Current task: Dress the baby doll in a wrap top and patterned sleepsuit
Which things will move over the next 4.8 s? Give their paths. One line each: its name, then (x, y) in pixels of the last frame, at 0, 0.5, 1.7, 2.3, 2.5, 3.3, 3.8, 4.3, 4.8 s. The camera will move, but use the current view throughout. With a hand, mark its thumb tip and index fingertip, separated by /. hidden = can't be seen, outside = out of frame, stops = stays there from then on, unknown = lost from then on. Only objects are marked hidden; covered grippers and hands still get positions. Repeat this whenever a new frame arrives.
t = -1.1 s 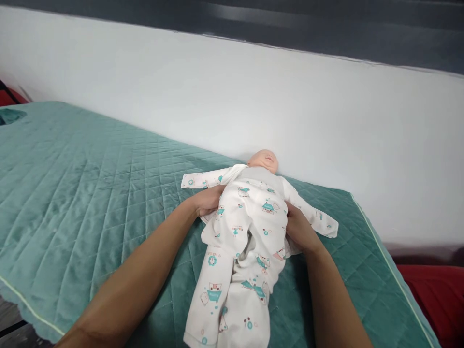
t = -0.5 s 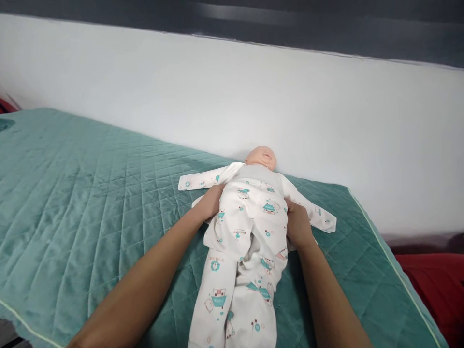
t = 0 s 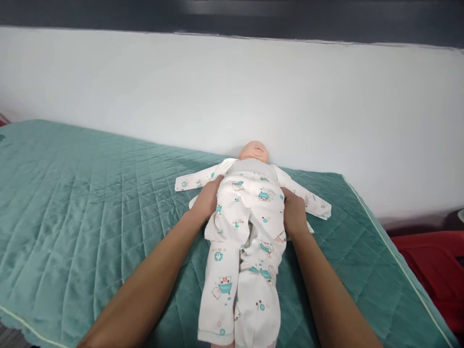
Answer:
patterned white sleepsuit trousers: (246, 242) (245, 243) (247, 236) (245, 233) (247, 231) (244, 231) (247, 232) (245, 229) (242, 240)
left hand: (230, 191)/(229, 185) (232, 175)/(235, 173) (246, 173)/(241, 177) (234, 165)/(232, 169) (234, 161)/(231, 162) (215, 190)/(221, 181) (230, 296)/(243, 286) (214, 315)/(228, 303) (209, 328)/(223, 330)
right hand: (275, 197)/(268, 193) (276, 178)/(276, 178) (264, 172)/(267, 179) (267, 173)/(270, 180) (268, 167)/(271, 176) (282, 183)/(273, 175) (246, 277)/(237, 263) (239, 305)/(233, 308) (237, 318)/(227, 328)

